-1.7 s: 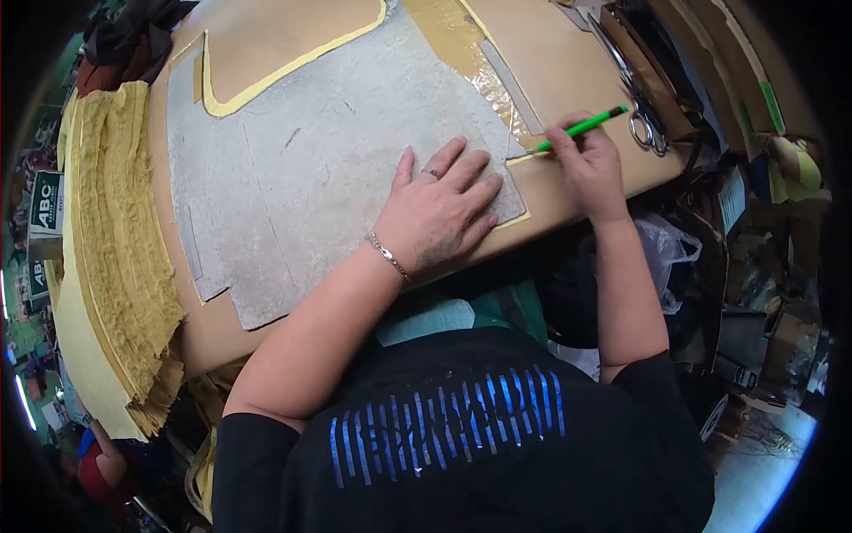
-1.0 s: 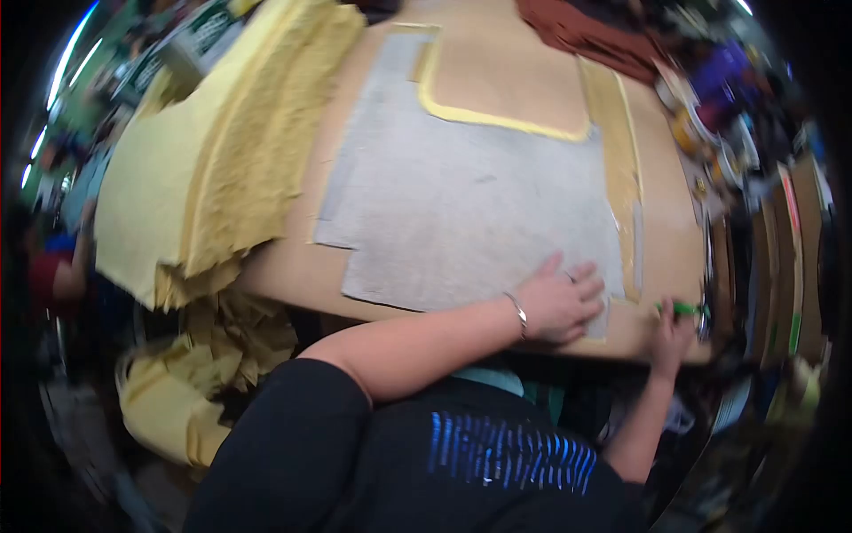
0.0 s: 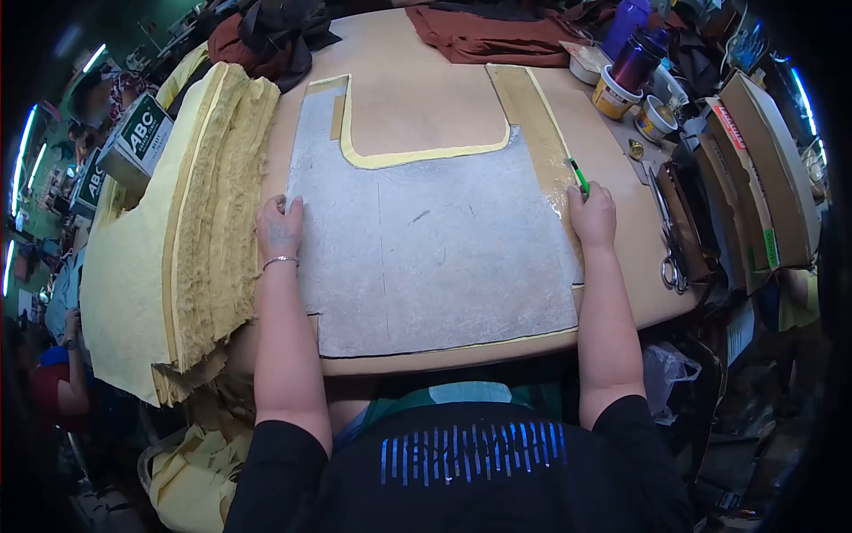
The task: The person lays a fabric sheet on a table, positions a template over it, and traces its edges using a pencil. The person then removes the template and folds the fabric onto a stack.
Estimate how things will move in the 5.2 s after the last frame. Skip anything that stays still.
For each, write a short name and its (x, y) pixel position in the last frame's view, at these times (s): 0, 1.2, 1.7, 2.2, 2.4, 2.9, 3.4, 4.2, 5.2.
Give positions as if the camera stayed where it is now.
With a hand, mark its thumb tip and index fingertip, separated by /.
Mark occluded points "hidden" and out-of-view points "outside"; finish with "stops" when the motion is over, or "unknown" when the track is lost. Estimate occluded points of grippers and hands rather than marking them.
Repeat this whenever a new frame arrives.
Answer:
green pencil: (579, 177) (579, 178) (579, 178) (580, 177) (579, 178) (585, 184) (584, 186) (364, 143) (274, 177)
left hand: (298, 201)/(280, 200) (300, 200)/(280, 196) (307, 198)/(283, 188) (335, 200)/(313, 177) (373, 204)/(352, 180) (374, 199)/(353, 176) (371, 204)/(352, 183) (370, 188)/(346, 164) (374, 188)/(355, 166)
right hand: (571, 191)/(584, 196) (571, 196)/(585, 193) (570, 194)/(585, 189) (569, 192)/(584, 187) (571, 193)/(584, 190) (574, 209)/(581, 195) (572, 209)/(579, 188) (352, 143)/(355, 159) (275, 203)/(278, 193)

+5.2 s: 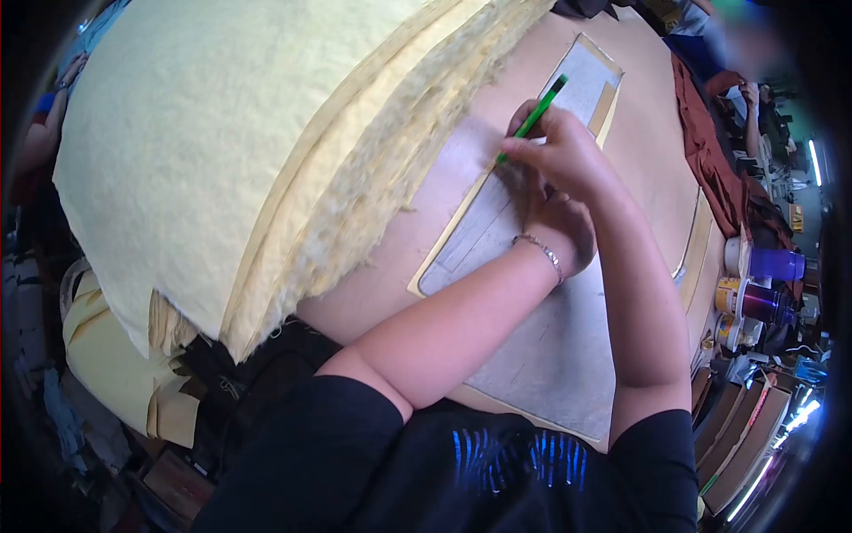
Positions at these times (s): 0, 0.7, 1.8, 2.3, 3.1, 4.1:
green pencil: (532, 117) (598, 39) (571, 74) (671, 210) (669, 127) (642, 55)
left hand: (597, 233)/(592, 186) (597, 233)/(593, 180) (596, 236)/(591, 180) (600, 241)/(596, 182) (608, 92)/(607, 76) (605, 91)/(607, 77)
right hand: (508, 146)/(515, 134) (569, 35)/(567, 37) (547, 83)/(556, 77) (658, 193)/(656, 196) (655, 112)/(651, 119) (622, 46)/(622, 49)

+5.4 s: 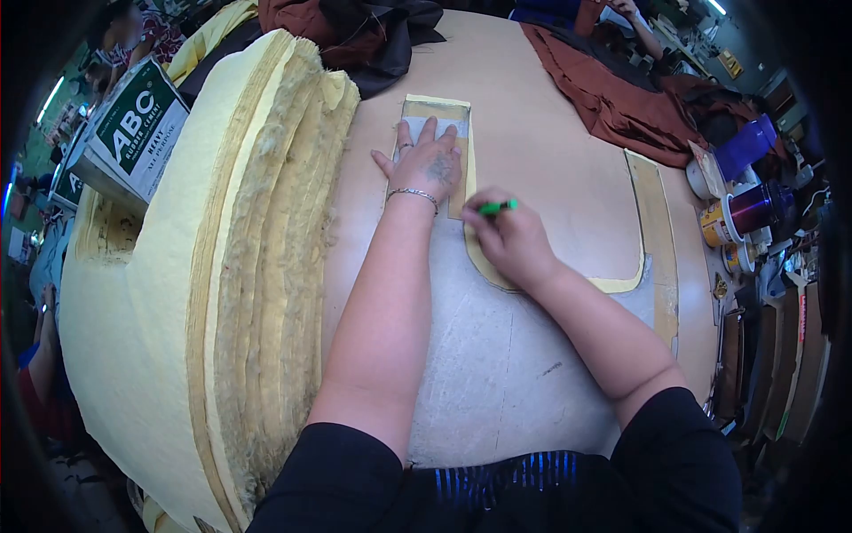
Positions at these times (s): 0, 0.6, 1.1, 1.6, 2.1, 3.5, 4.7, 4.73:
green pencil: (493, 208) (485, 152) (656, 279) (661, 185) (618, 138) (510, 279) (657, 143) (656, 142)
right hand: (467, 208)/(475, 199) (467, 164)/(474, 158) (634, 287)/(638, 283) (647, 195)/(650, 193) (599, 130)/(600, 133) (488, 279)/(495, 271) (645, 137)/(646, 141) (645, 137)/(646, 142)

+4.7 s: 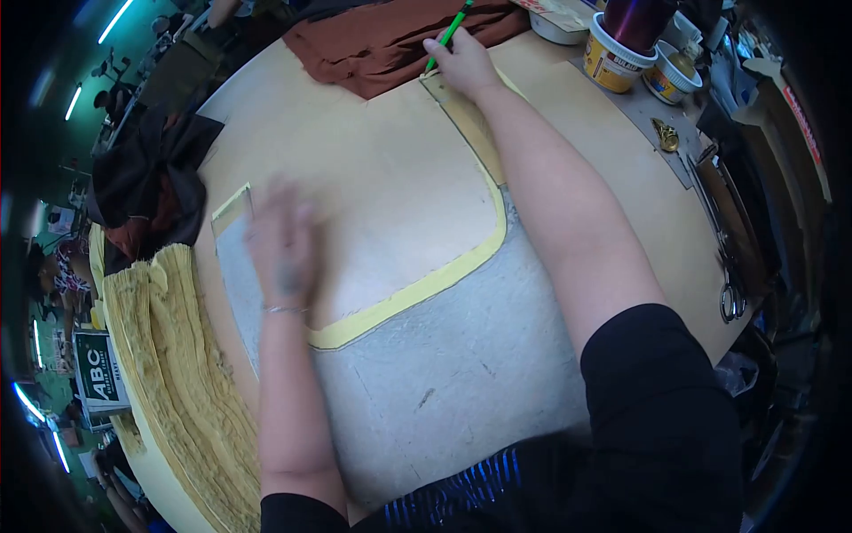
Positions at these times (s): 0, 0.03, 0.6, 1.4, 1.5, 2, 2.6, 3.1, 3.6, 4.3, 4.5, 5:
green pencil: (449, 35) (447, 35) (422, 35) (614, 150) (617, 151) (619, 165) (643, 224) (645, 212) (720, 397) (650, 272) (714, 291) (700, 273)
gray U-shaped template: (439, 393) (439, 393) (439, 393) (439, 393) (439, 393) (439, 393) (439, 393) (439, 393) (439, 393) (451, 391) (470, 408) (527, 371)
yellow fabric sheet: (415, 292) (415, 292) (415, 292) (415, 292) (415, 292) (415, 292) (415, 292) (415, 292) (415, 292) (415, 292) (415, 292) (431, 307)
left hand: (306, 211)/(297, 185) (341, 195)/(334, 169) (493, 139)/(464, 103) unknown
right hand: (424, 44)/(438, 45) (424, 45)/(439, 45) (409, 56)/(421, 45) (584, 156)/(586, 154) (589, 164)/(591, 162) (589, 175)/(597, 172) (626, 234)/(630, 225) (630, 229)/(631, 219) (704, 407)/(702, 395) (629, 297)/(643, 289) (683, 314)/(688, 304) (684, 299)/(703, 279)

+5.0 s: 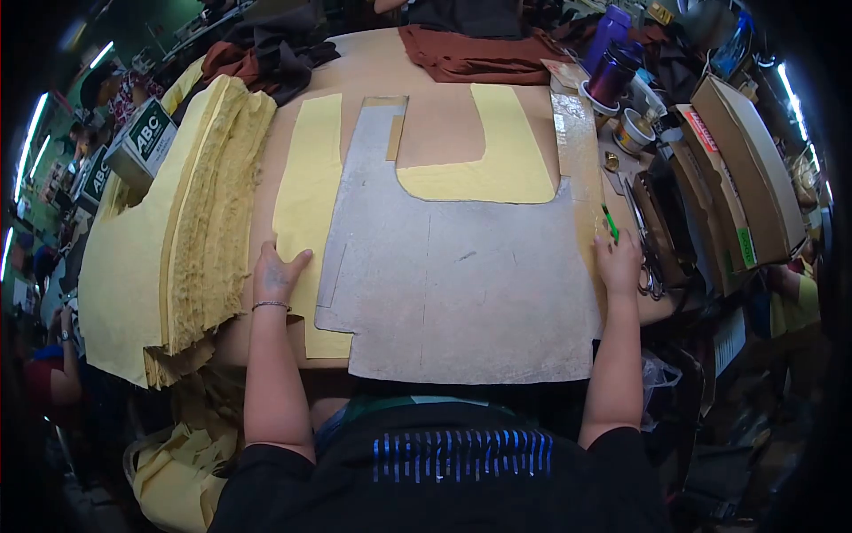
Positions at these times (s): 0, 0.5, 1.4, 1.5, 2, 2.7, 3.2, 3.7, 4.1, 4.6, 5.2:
green pencil: (611, 225) (581, 215) (580, 214) (580, 214) (577, 219) (578, 222) (579, 223) (576, 221) (577, 221) (534, 189) (436, 170)
gray U-shaped template: (469, 280) (455, 279) (446, 271) (454, 279) (435, 292) (414, 295) (399, 295) (386, 291) (360, 256) (280, 270) (280, 270)
yellow fabric sheet: (426, 183) (244, 263) (174, 491) (190, 491) (139, 465) stops
bundle of yellow fabric sheets: (130, 260) (130, 260) (130, 260) (130, 260) (130, 260) (130, 260) (130, 260) (130, 260) (130, 260) (108, 256) (107, 283)
left hand: (306, 255)/(280, 246) (120, 230)/(136, 197) (164, 524)/outside (177, 531)/outside (78, 392)/(66, 387) (168, 215)/(164, 226) (89, 272)/(95, 263) (187, 209)/(172, 185) (178, 156)/(169, 164) (156, 158)/(152, 159) (161, 182)/(164, 183)
right hand: (597, 240)/(615, 235) (578, 223)/(592, 222) (581, 223)/(595, 216) (583, 221)/(596, 217) (579, 225)/(587, 224) (579, 228)/(587, 227) (579, 229)/(588, 226) (577, 229)/(586, 230) (577, 231)/(586, 231) (543, 202)/(550, 196) (190, 114)/(218, 112)

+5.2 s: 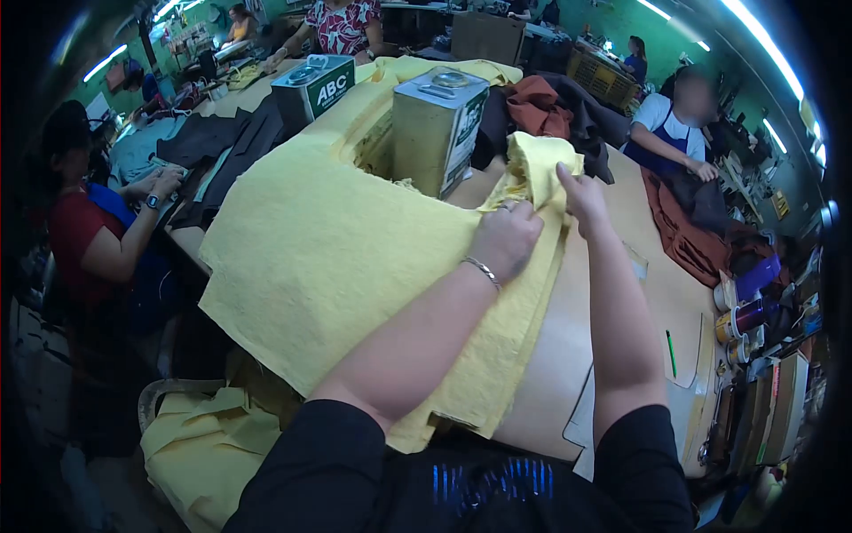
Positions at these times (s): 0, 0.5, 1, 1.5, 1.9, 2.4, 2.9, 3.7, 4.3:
bundle of yellow fabric sheets: (353, 266) (352, 251) (492, 282) (450, 289) (410, 307) (433, 270) (416, 286) (387, 299) (411, 298)
left hand: (530, 228)/(529, 231) (542, 240)/(539, 235) (549, 242)/(548, 233) (452, 260)/(439, 185) (352, 216)/(337, 156) (378, 219)/(356, 151) (452, 420)/(451, 351) (450, 366)/(419, 289) (466, 362)/(442, 283)
right hand: (558, 168)/(565, 182) (595, 186)/(599, 167) (603, 246)/(609, 229) (611, 377)/(610, 360) (476, 507)/(460, 491) (630, 375)/(630, 337) (474, 403)/(475, 388) (455, 396)/(481, 354) (492, 347)/(504, 348)

